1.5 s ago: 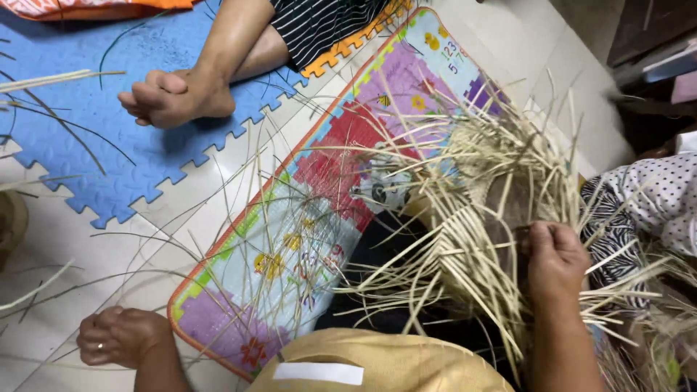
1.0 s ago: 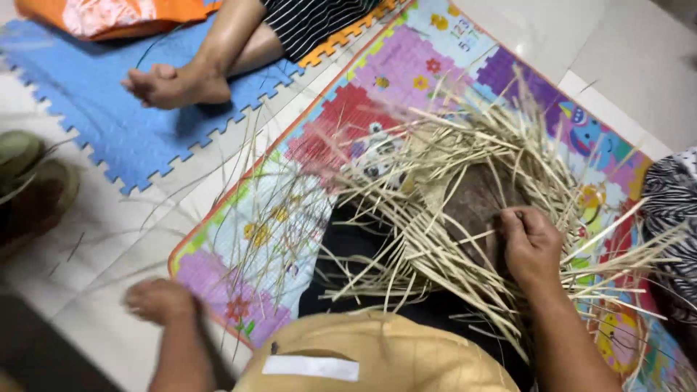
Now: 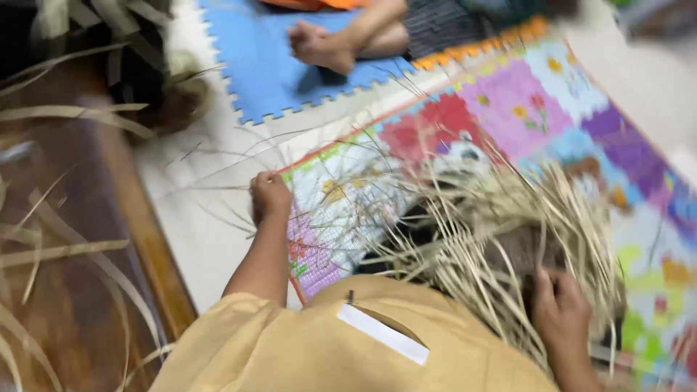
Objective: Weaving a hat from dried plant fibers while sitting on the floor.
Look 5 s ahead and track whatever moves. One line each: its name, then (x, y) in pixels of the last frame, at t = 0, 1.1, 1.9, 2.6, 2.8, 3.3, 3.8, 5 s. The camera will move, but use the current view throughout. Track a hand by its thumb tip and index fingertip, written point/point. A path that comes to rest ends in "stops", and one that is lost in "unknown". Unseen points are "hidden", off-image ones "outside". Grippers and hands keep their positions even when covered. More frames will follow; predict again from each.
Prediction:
partly woven straw hat on wooden mold: (512, 248) (555, 260) (587, 272) (578, 269) (655, 281) (655, 281) (655, 281) (538, 251)
single dried fiber strip: hidden hidden (450, 149) (648, 214) (658, 275) (611, 206) hidden (435, 229)
right hand: (544, 271)/(545, 277) (557, 273)/(559, 256) (558, 287)/(560, 289) (559, 288)/(557, 273) (657, 282)/(638, 258) unknown

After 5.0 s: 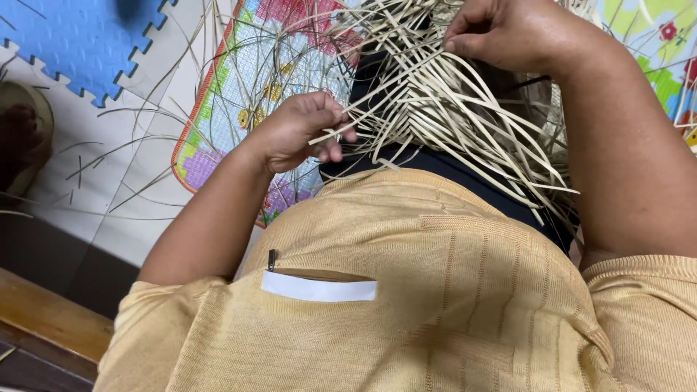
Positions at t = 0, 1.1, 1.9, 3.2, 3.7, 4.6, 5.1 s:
partly woven straw hat on wooden mold: (474, 93) (496, 83) (492, 78) (514, 79) (520, 74) (530, 76) (533, 73)
left hand: (343, 114)/(341, 119) (428, 68)/(400, 71) (433, 62)/(415, 64) (431, 68)/(417, 60) (435, 63)/(384, 45) (437, 67)/(408, 47) (435, 63)/(419, 49)
right hand: (449, 45)/(449, 52) (444, 52)/(443, 54) (468, 63)/(470, 56) (455, 64)/(446, 50) (444, 53)/(438, 46) (430, 45)/(432, 46) (442, 65)/(446, 61)

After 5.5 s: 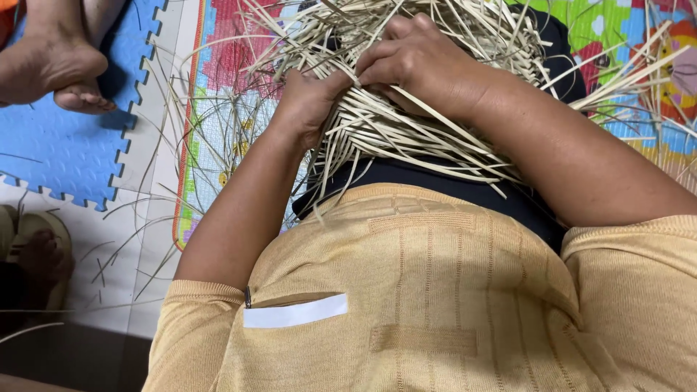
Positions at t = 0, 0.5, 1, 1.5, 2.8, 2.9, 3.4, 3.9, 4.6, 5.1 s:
partly woven straw hat on wooden mold: (419, 78) (418, 73) (419, 73) (422, 70) (439, 79) (439, 77) (420, 77) (414, 85) stops
left hand: (353, 75)/(336, 72) (352, 75)/(347, 74) (354, 74)/(331, 68) (354, 68)/(326, 78) (363, 70)/(353, 73) (360, 69)/(350, 72) (342, 57)/(359, 78) (338, 101)/(336, 106) (339, 96)/(332, 105) (341, 95)/(333, 105)
right hand: (372, 91)/(354, 81) (354, 41)/(315, 28) (363, 85)/(373, 79) (367, 61)/(367, 44) (690, 63)/(666, 57) (572, 58)/(541, 48) (393, 115)/(374, 87) (375, 95)/(379, 85) (350, 105)/(333, 95) (346, 108)/(335, 95)

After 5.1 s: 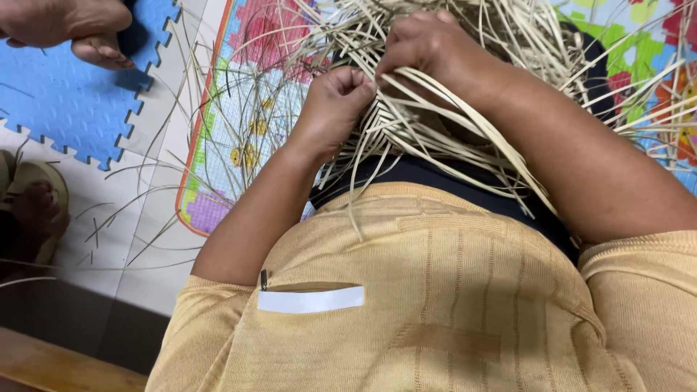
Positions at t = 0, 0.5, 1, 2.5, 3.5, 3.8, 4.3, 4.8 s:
partly woven straw hat on wooden mold: (457, 87) (457, 83) (463, 74) (453, 77) stops
left hand: (377, 83)/(369, 93) (379, 97)/(373, 94) (374, 83)/(368, 94) (385, 75)/(386, 84) (393, 71)/(390, 65) (382, 68)/(389, 72) (382, 69)/(379, 76) (406, 57)/(389, 79)
right hand: (382, 98)/(373, 82) (402, 108)/(380, 94) (369, 74)/(357, 61) (380, 77)/(371, 67) (384, 69)/(379, 55) (395, 85)/(395, 76) (374, 51)/(370, 39) (408, 88)/(410, 68)

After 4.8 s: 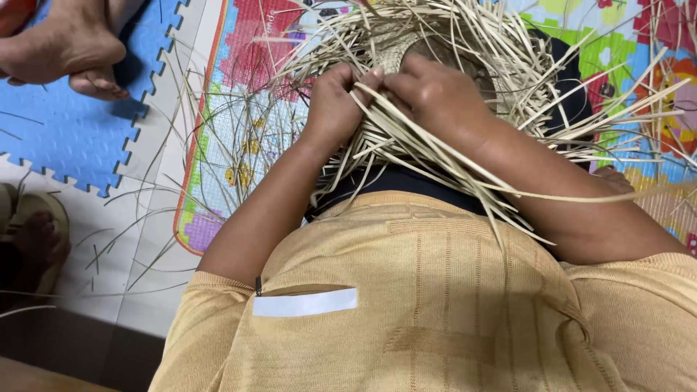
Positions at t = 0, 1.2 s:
left hand: (381, 70)/(367, 92) (227, 26)/(237, 38)
right hand: (385, 99)/(385, 80) (400, 116)/(409, 121)

